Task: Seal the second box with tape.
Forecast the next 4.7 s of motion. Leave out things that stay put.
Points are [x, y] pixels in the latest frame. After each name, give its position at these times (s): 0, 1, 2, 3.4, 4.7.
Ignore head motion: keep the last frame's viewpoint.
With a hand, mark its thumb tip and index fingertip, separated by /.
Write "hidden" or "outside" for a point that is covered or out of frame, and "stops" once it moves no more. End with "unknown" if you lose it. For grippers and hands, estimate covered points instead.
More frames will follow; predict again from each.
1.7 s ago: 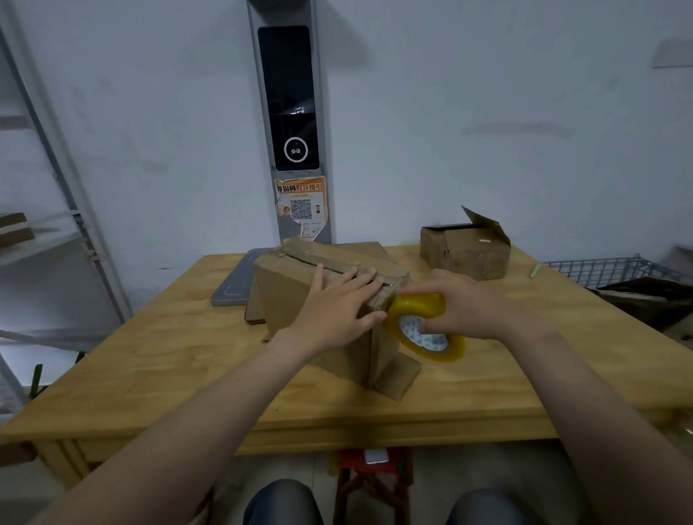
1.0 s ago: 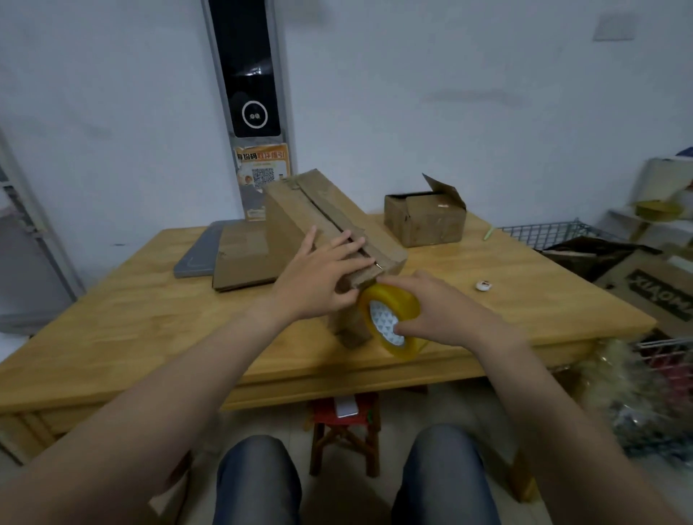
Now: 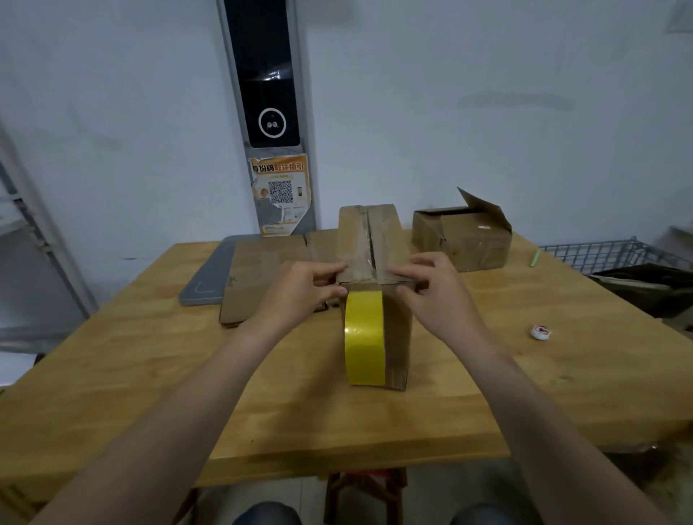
yellow tape roll: [365, 338] [365, 338] [377, 314] [376, 334] [375, 344]
left hand: [346, 293]/[346, 263] [346, 267]/[359, 243] [355, 275]/[389, 260] [351, 274]/[377, 252] [354, 276]/[359, 242]
right hand: [398, 287]/[391, 266] [401, 276]/[376, 270] [366, 281]/[382, 313] [376, 307]/[394, 337] [362, 280]/[358, 251]

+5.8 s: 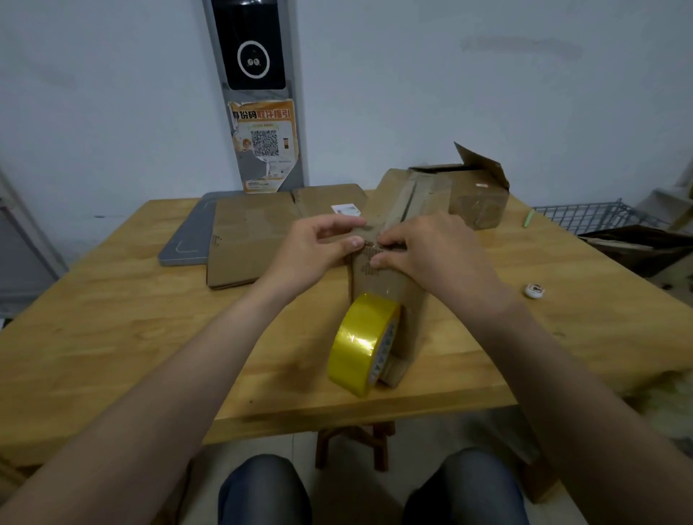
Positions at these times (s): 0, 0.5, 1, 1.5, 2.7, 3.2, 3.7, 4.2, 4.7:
yellow tape roll: [365, 343] [367, 338] [366, 339] [365, 352] [370, 351] [367, 353] [366, 356] [369, 360] [372, 360]
small white box cutter: [534, 290] [534, 290] [534, 290] [534, 290] [526, 290] [468, 333] [500, 290] [463, 259] [447, 240]
left hand: [359, 243]/[364, 224] [385, 286]/[372, 283] [392, 285]/[381, 289] [382, 308]/[380, 303] [386, 308]/[381, 303] [381, 311]/[379, 307] [378, 313]/[379, 309] [378, 316]/[379, 312] [379, 322]/[378, 314]
right hand: [371, 255]/[379, 243] [374, 267]/[381, 227] [383, 265]/[387, 229] [385, 282]/[386, 226] [521, 306]/[521, 294] [466, 334]/[469, 325] [499, 261]/[492, 285] [449, 254]/[437, 243] [450, 240]/[436, 243]

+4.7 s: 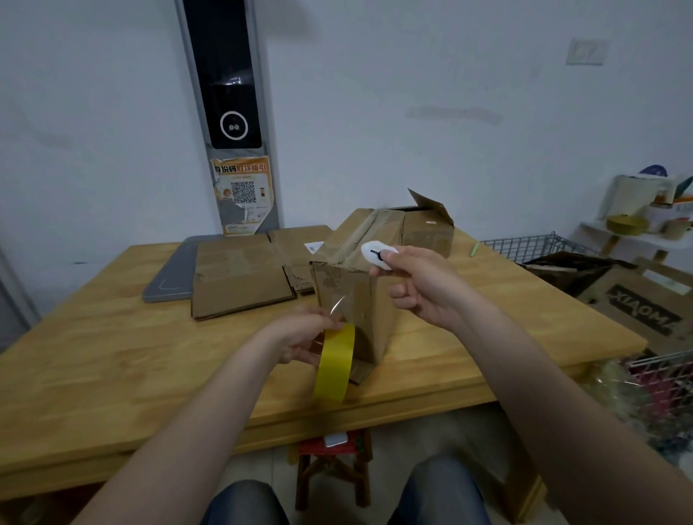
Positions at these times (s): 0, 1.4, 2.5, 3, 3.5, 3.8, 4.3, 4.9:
narrow brown cardboard box: [357, 281] [362, 273] [361, 280] [367, 284] [367, 284] [365, 280] [369, 278] [375, 276]
yellow tape roll: [336, 362] [332, 356] [300, 273] [312, 265] [312, 272] [313, 265] [321, 267] [322, 277]
small white box cutter: [379, 254] [352, 300] [364, 297] [423, 315] [430, 337] stops
left hand: [340, 329]/[340, 324] [342, 320]/[348, 316] [319, 234]/[303, 233] [340, 240]/[319, 229] [338, 243]/[319, 234] [338, 243]/[322, 235] [344, 240]/[330, 232] [345, 242]/[331, 238]
right hand: [384, 256]/[376, 259] [343, 302]/[359, 302] [354, 306]/[365, 305] [418, 311]/[425, 319] [366, 241]/[363, 239] [348, 281]/[346, 258] [354, 286]/[364, 254] [370, 294]/[374, 260]

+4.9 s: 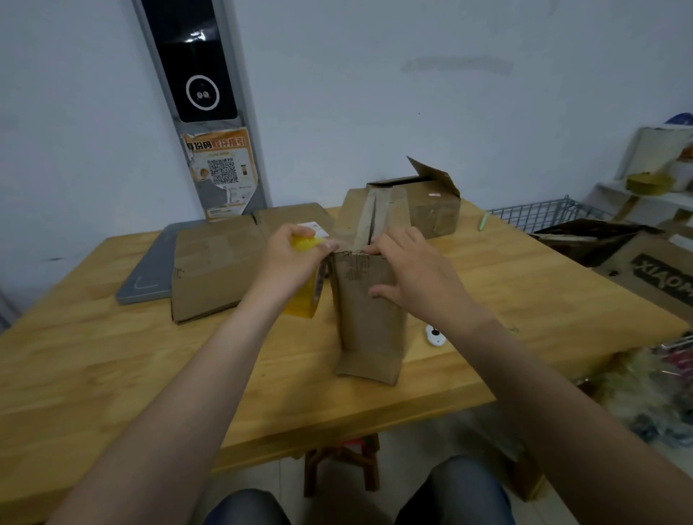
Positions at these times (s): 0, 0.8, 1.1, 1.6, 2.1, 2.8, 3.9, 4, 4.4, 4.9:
narrow brown cardboard box: [371, 271] [425, 293] [471, 300] [469, 292] [456, 285] [399, 285] [319, 287] [317, 288] [318, 297] [320, 296]
yellow tape roll: [306, 276] [309, 395] [331, 348] [438, 248] [446, 254] [328, 277] [261, 295] [252, 295] [226, 299] [273, 321]
left hand: [332, 232]/[315, 227] [314, 341]/[326, 327] [343, 298]/[351, 284] [454, 224]/[461, 202] [466, 225]/[469, 209] [337, 241]/[339, 226] [283, 246]/[258, 239] [272, 249]/[247, 239] [215, 227]/[235, 228] [248, 251]/[268, 240]
right hand: [366, 294]/[368, 252] [346, 369]/[359, 372] [450, 278]/[489, 262] [506, 286]/[516, 270] [515, 282]/[516, 292] [387, 238]/[429, 228] [310, 297]/[313, 250] [306, 295]/[310, 241] [284, 292]/[300, 265] [253, 292]/[289, 320]

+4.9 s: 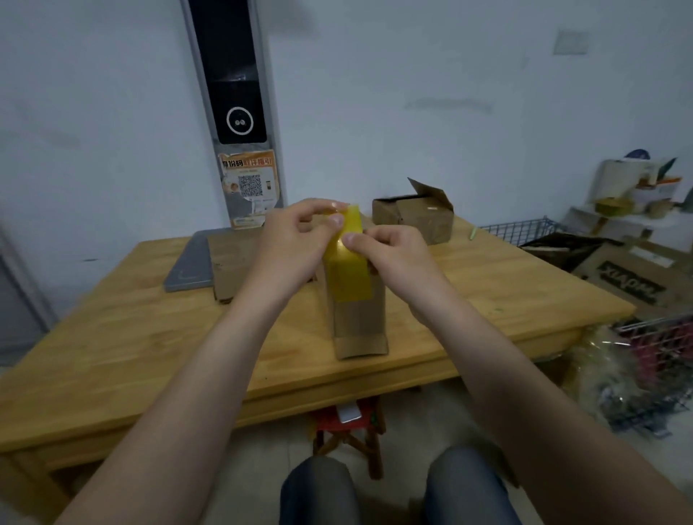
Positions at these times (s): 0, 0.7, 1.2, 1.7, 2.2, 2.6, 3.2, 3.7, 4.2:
narrow brown cardboard box: [353, 284] [353, 284] [353, 284] [353, 284] [353, 284] [353, 284] [353, 284] [331, 277] [330, 278]
yellow tape roll: [349, 254] [426, 268] [408, 256] [456, 257] [436, 241] [417, 248] [399, 255] [391, 263] [392, 266]
left hand: [337, 211]/[350, 204] [384, 233]/[378, 235] [356, 219]/[359, 223] [289, 225]/[292, 230] [294, 239]/[293, 239] [305, 247]/[307, 243] [295, 244]/[294, 230] [352, 253]/[343, 233] [320, 249]/[309, 230]
right hand: [342, 232]/[354, 259] [411, 225]/[409, 240] [400, 288]/[390, 217] [443, 263]/[423, 239] [422, 249]/[402, 232] [406, 253]/[385, 229] [390, 262]/[372, 235] [383, 272]/[364, 242] [382, 272]/[365, 238]

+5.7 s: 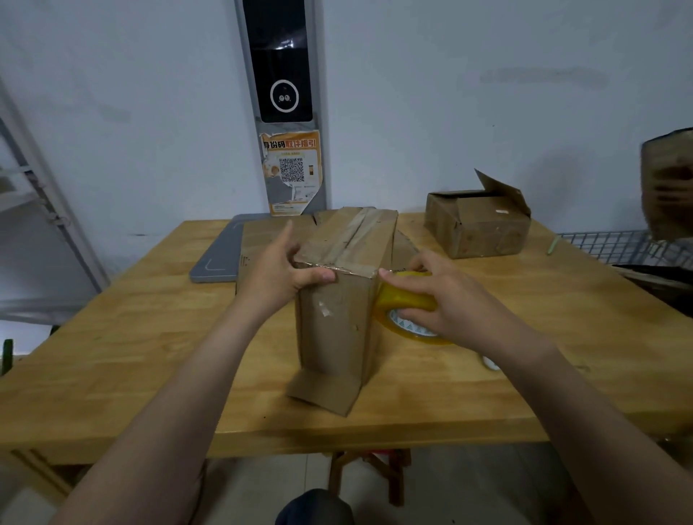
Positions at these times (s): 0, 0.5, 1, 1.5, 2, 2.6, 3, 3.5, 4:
narrow brown cardboard box: [344, 297] [334, 297] [336, 300] [338, 299] [325, 295] stops
yellow tape roll: [415, 307] [395, 317] [400, 322] [403, 323] [380, 327] [381, 305] [369, 303] [380, 306] [381, 308]
small white box cutter: [491, 363] [491, 363] [491, 363] [491, 363] [491, 363] [491, 363] [491, 363] [482, 364] [473, 366]
left hand: [340, 277]/[296, 227] [287, 266]/[279, 278] [263, 281]/[277, 282] [279, 276]/[281, 280] [344, 295]/[355, 275] [337, 288]/[330, 266] [332, 274]/[318, 279] [334, 274]/[319, 280] [335, 276]/[323, 279]
right hand: [399, 310]/[377, 264] [376, 315]/[354, 267] [377, 319]/[357, 270] [381, 318]/[363, 270] [356, 323]/[342, 282] [371, 310]/[357, 261] [358, 324]/[348, 271] [452, 293]/[437, 279] [475, 372]/[460, 350]

